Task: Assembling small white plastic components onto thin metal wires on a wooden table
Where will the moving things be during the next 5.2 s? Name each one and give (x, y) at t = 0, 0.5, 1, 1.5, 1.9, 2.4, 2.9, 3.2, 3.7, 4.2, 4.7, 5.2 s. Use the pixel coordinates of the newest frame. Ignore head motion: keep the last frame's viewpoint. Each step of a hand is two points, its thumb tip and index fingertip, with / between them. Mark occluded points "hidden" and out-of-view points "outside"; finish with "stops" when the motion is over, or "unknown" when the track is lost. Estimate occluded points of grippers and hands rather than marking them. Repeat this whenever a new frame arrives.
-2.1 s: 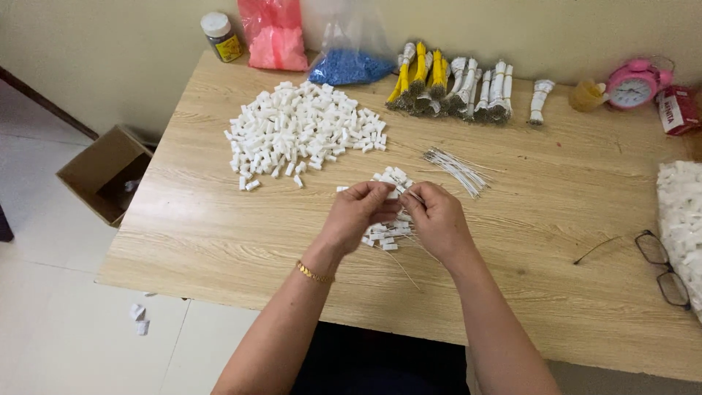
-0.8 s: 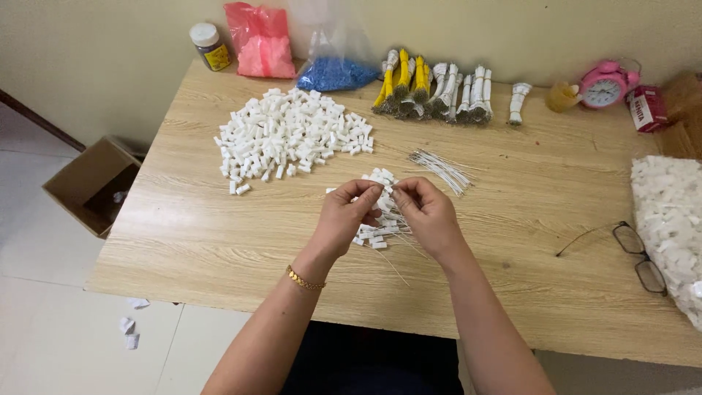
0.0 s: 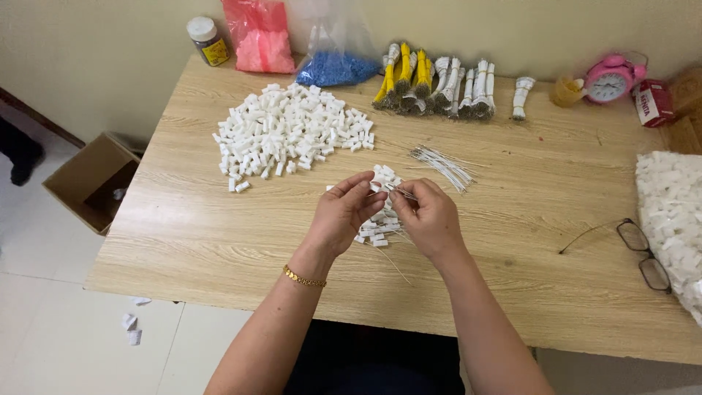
left hand: (366, 184)/(371, 176) (364, 181)/(371, 181) (369, 181)/(370, 189) (374, 180)/(373, 190) (311, 170)/(301, 160) (304, 176)/(298, 168) (325, 177)/(317, 176) (379, 195)/(382, 187) (378, 190)/(382, 191) (370, 182)/(375, 180) (361, 173)/(375, 184) (365, 177)/(373, 192)
right hand: (393, 195)/(396, 192) (394, 195)/(397, 194) (389, 198)/(394, 197) (389, 194)/(392, 199) (393, 197)/(391, 196) (403, 187)/(399, 179) (397, 192)/(395, 188) (394, 198)/(393, 195) (393, 192)/(391, 191) (398, 193)/(396, 191) (392, 197)/(394, 196) (381, 203)/(383, 202)

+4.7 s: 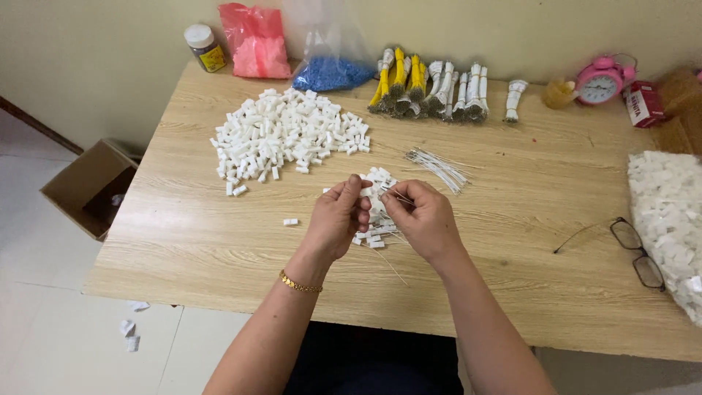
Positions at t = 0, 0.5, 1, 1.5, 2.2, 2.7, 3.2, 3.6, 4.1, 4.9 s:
small bunch of thin white wires: (399, 196) (389, 202) (387, 201) (391, 194) (387, 196) (386, 195) (383, 199) (384, 198) (386, 196) (384, 202)
white plastic connector: (290, 222) (290, 222) (290, 222) (321, 210) (366, 193) (366, 193) (368, 198) (370, 196) (367, 194) (373, 199)
left hand: (355, 175)/(369, 185) (359, 179)/(367, 193) (364, 179)/(371, 194) (299, 221)/(294, 205) (368, 198)/(361, 183) (361, 193)/(366, 185) (361, 196)/(366, 191) (362, 193)/(365, 189) (358, 191)/(363, 186) (365, 195)/(367, 193)

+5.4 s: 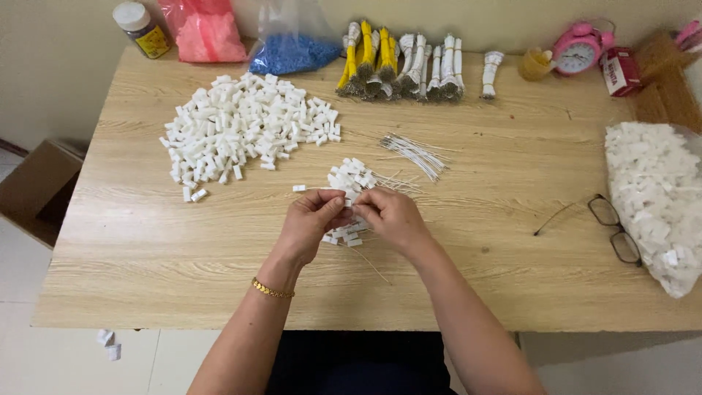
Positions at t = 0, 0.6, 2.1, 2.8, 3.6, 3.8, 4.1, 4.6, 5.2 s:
white plastic connector: hidden (268, 168) (330, 212) (339, 210) (346, 202) hidden hidden hidden hidden
white plastic connector: hidden hidden (263, 186) (263, 186) (263, 186) (266, 183) (269, 180) (281, 178) (300, 174)
thin white wire: hidden hidden (353, 215) (351, 214) (355, 203) (357, 195) hidden hidden hidden
left hand: (341, 199)/(343, 195) (273, 174)/(268, 165) (332, 216)/(336, 196) (332, 214)/(337, 201) (340, 204)/(342, 196) (303, 182)/(283, 169) (278, 185)/(264, 175) (272, 189)/(262, 174) (304, 182)/(303, 170)
right hand: (356, 209)/(357, 207) (385, 163)/(389, 158) (355, 217)/(355, 217) (354, 217)/(351, 218) (355, 203)/(356, 205) (357, 195)/(359, 195) (365, 188)/(365, 186) (399, 153)/(400, 149) (398, 153)/(401, 151)

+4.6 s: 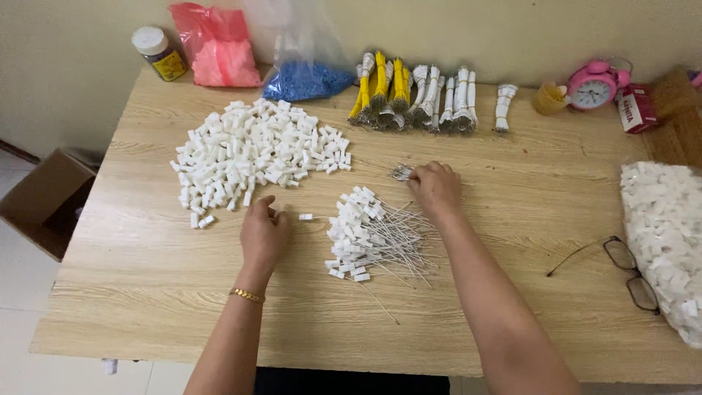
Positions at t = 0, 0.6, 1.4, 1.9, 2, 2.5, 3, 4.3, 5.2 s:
white plastic connector: (292, 208) (312, 210) hidden hidden hidden (349, 260) (353, 266) hidden hidden
few thin white wires: hidden hidden (402, 211) (385, 245) (381, 241) (386, 250) (380, 261) (370, 226) (368, 254)
left hand: (281, 216)/(272, 199) (315, 215)/(314, 202) (355, 236)/(359, 220) (359, 247)/(365, 241) (359, 248)/(363, 241) (347, 244)/(352, 239) (351, 246)/(353, 240) (292, 188)/(283, 175) (358, 247)/(360, 241)
right hand: (411, 182)/(412, 178) (410, 183)/(413, 181) (407, 218)/(406, 211) (393, 241)/(386, 240) (385, 242)/(386, 236) (376, 255)/(375, 252) (369, 267)/(370, 263) (371, 232)/(366, 229) (369, 257)/(364, 255)

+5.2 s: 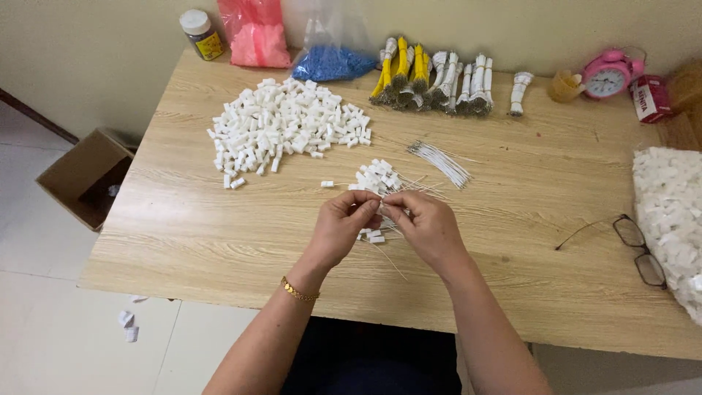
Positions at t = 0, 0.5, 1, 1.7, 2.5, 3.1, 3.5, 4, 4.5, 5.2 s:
bunch of metal-tipped white wires: hidden hidden hidden hidden (427, 152) (440, 127) (455, 112) (398, 181) (396, 190) (387, 195)
left hand: (376, 203)/(378, 199) (359, 195)/(359, 184) (366, 198)/(363, 186) (365, 192)/(361, 181) (315, 161)/(315, 155) (321, 158)/(316, 152) (336, 155)/(339, 150) (373, 180)/(375, 176) (370, 190)/(376, 190) (365, 189)/(370, 196)
right hand: (387, 205)/(382, 202) (390, 206)/(390, 204) (381, 205)/(382, 205) (375, 200)/(378, 204) (431, 154)/(441, 147) (440, 133)/(444, 134) (457, 120)/(452, 112) (390, 185)/(388, 184) (384, 198)/(386, 191) (382, 200)/(380, 194)

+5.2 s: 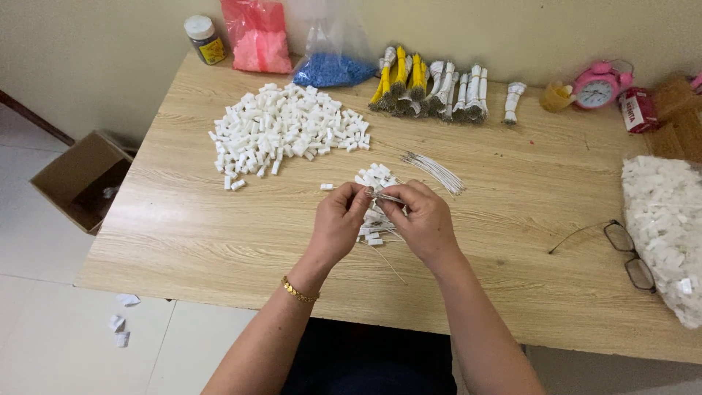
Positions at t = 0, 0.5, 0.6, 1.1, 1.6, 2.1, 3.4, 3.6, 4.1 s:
left hand: (366, 190)/(370, 197) (360, 183)/(368, 187) (365, 186)/(370, 188) (360, 185)/(364, 190) (366, 190)/(368, 194) (366, 189)/(368, 193) (299, 169)/(301, 165) (360, 192)/(363, 185) (369, 196)/(372, 194)

